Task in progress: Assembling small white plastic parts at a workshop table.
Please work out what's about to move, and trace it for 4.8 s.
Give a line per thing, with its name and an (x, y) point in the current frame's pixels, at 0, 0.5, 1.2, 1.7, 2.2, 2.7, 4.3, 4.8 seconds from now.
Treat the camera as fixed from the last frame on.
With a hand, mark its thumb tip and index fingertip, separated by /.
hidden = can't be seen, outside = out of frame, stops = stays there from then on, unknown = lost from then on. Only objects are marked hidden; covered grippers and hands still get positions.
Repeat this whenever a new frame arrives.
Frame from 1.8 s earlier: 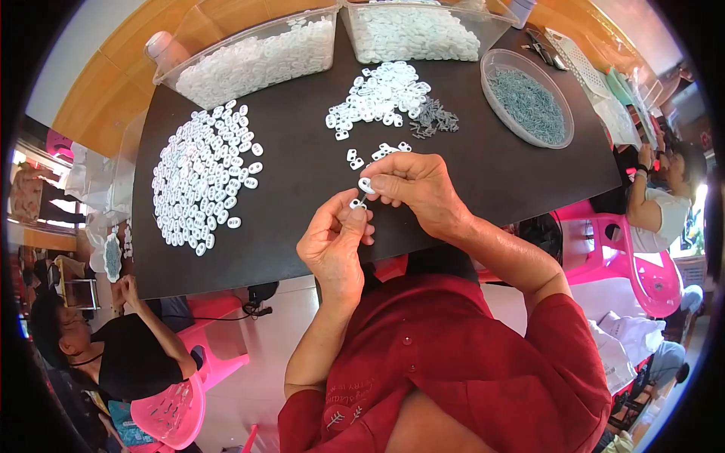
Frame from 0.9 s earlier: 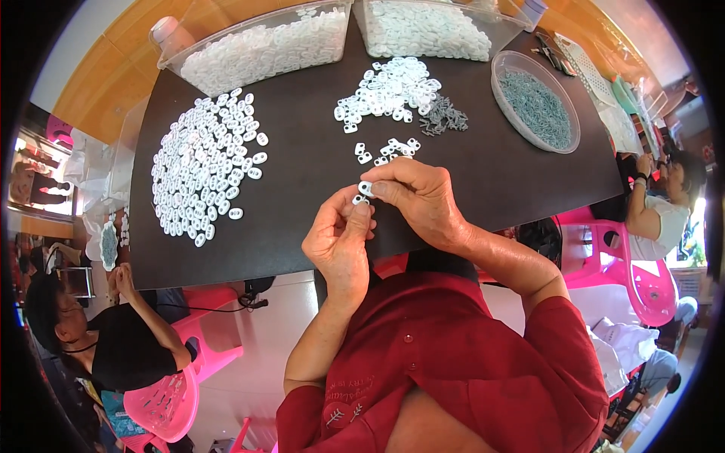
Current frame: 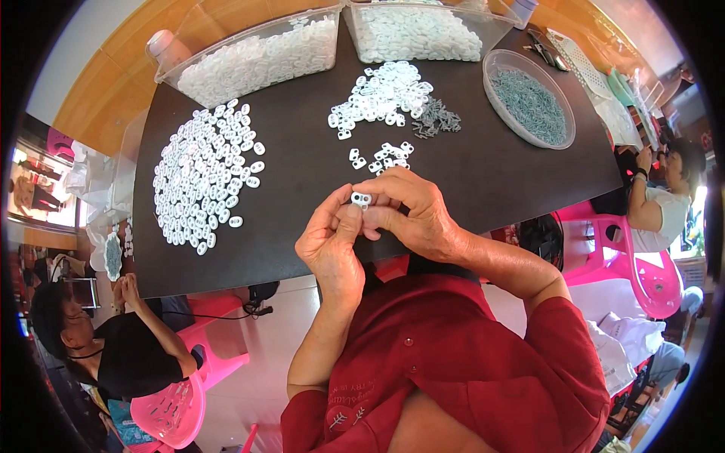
white oval plastic shell: (359, 202) (363, 204) (358, 207) (354, 210) (355, 212) (363, 219) hidden hidden
white two-hole plastic insert: (361, 198) (364, 201) (359, 204) (356, 206) (355, 209) (363, 216) hidden hidden
left hand: (355, 207)/(351, 189) (353, 206)/(355, 191) (353, 212)/(350, 193) (343, 212)/(343, 199) (342, 214)/(345, 200) (349, 226)/(353, 213) (322, 148)/(323, 137) (331, 143)/(328, 130)
right hand: (374, 211)/(363, 197) (373, 212)/(367, 190) (367, 217)/(360, 193) (361, 220)/(355, 194) (357, 224)/(360, 201) (365, 219)/(368, 203) (409, 90)/(401, 84) (431, 131)/(429, 127)

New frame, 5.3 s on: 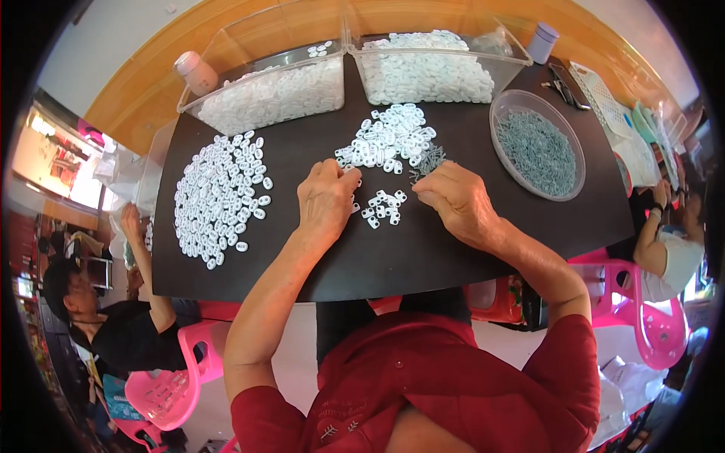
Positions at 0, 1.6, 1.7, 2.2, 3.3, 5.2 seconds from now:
white oval plastic shell: hidden (376, 274) (368, 261) hidden hidden hidden
left hand: (347, 181)/(353, 175) (370, 270)/(375, 258) (366, 261)/(368, 251) (369, 257)/(368, 255) unknown
right hand: (426, 195)/(421, 190) (386, 266)/(386, 269) (382, 247)/(382, 244) (445, 189)/(440, 184) (419, 197)/(421, 197) (420, 189)/(421, 189)

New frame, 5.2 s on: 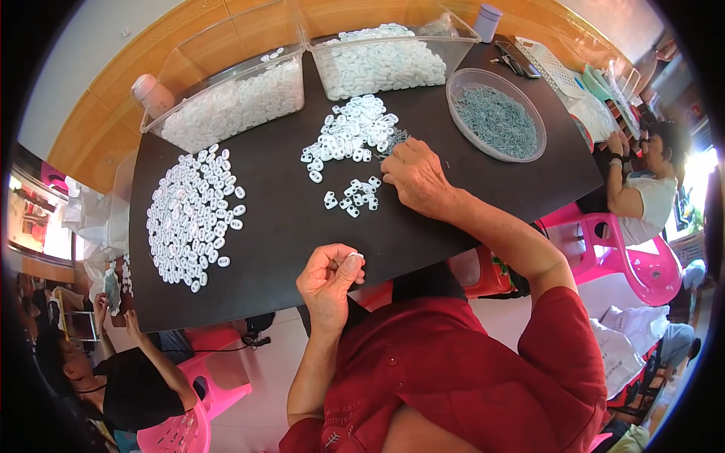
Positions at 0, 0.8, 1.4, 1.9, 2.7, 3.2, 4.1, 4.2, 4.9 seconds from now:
white oval plastic shell: hidden (356, 256) (352, 259) (353, 249) (349, 259) (349, 260) (345, 261) (345, 261) (316, 243)
small grey pin: hidden hidden hidden (397, 217) (357, 257) (356, 259) (351, 258) (350, 258) (324, 238)
right hand: (391, 174)/(392, 173) (403, 173)/(395, 170) (460, 166)/(466, 166) (406, 218)/(409, 214) (365, 257)/(363, 249) (364, 259)/(362, 251) (355, 255)/(354, 247) (354, 255)/(352, 248) (329, 183)/(333, 180)

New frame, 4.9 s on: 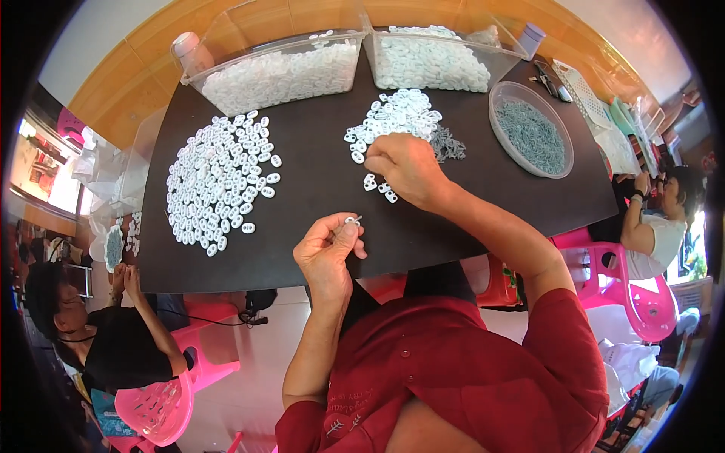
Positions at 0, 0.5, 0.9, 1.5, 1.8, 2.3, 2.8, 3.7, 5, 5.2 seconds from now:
white oval plastic shell: (351, 221) (350, 217) (363, 223) (376, 231) (378, 231) (378, 231) (381, 231) (381, 227) (378, 236) (377, 236)
small grey pin: (359, 217) (358, 214) (370, 218) (382, 225) (382, 226) hidden hidden hidden hidden hidden
white two-hole plastic insert: (358, 157) (356, 162) (379, 205) (390, 215) (387, 217) (383, 220) (382, 225) (382, 222) (379, 231) (378, 233)
left hand: (353, 222)/(355, 217) (351, 218)/(352, 211) (364, 224)/(363, 214) (377, 231)/(375, 223) (379, 232)/(377, 227) (379, 232)/(377, 226) (384, 231)/(373, 213) (374, 225)/(374, 209) (369, 239)/(370, 221) (367, 240)/(369, 226)
right hand: (371, 165)/(374, 163) (362, 161)/(372, 158) (386, 210)/(389, 205) (398, 210)/(388, 206) (393, 213)/(385, 208) (391, 217)/(384, 212) (392, 224)/(381, 219) (393, 239)/(385, 217) (381, 245)/(385, 226) (380, 243)/(384, 226)

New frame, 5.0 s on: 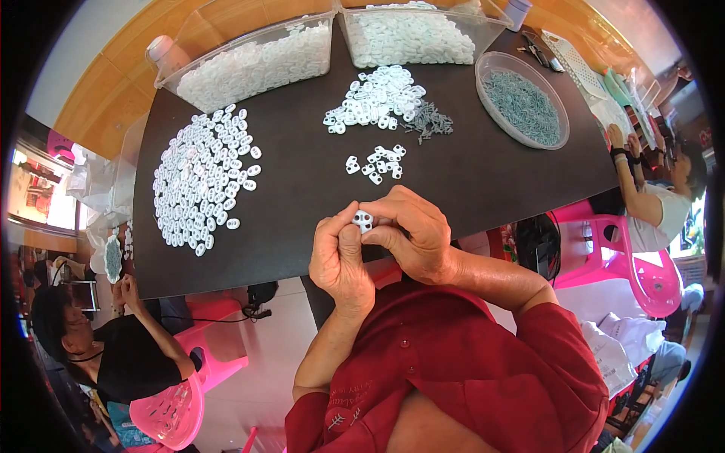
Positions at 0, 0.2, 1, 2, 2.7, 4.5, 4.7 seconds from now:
white oval plastic shell: (362, 222) (361, 223) (357, 227) (364, 238) (355, 239) hidden hidden
white two-hole plastic insert: (362, 217) (361, 219) (357, 223) (364, 236) (355, 237) hidden hidden
white oval plastic shell: hidden hidden hidden hidden hidden (367, 128) (352, 136)
left hand: (353, 226)/(353, 207) (351, 227)/(353, 212) (347, 236)/(346, 212) (357, 245)/(352, 227) (346, 233)/(349, 221) (338, 133)/(356, 115) (325, 135)/(339, 115)
right hand: (367, 231)/(368, 211) (366, 229)/(367, 211) (359, 239)/(361, 213) (364, 243)/(367, 223) (396, 220)/(391, 204) (467, 185)/(464, 178) (466, 183)/(463, 176)

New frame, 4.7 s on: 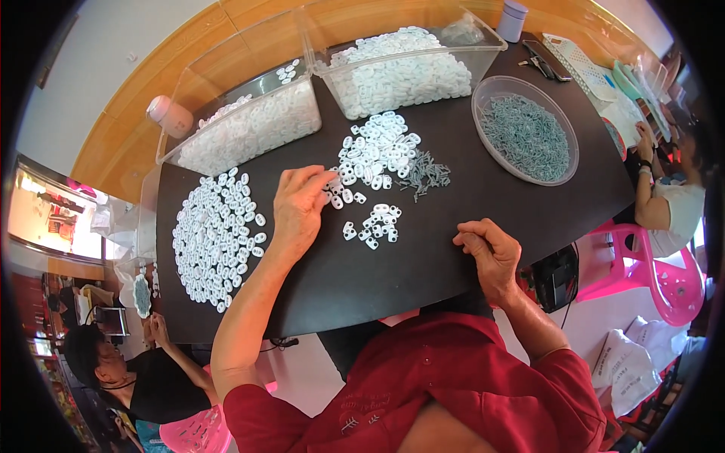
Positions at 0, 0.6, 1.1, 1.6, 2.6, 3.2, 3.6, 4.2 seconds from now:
white oval plastic shell: hidden hidden (385, 179) (387, 239) (370, 273) stops
left hand: (324, 197)/(333, 177) (331, 212)/(337, 199) (384, 204)/(385, 196) (388, 242)/(383, 233) (375, 278)/(368, 260) (372, 276)/(372, 269) stops

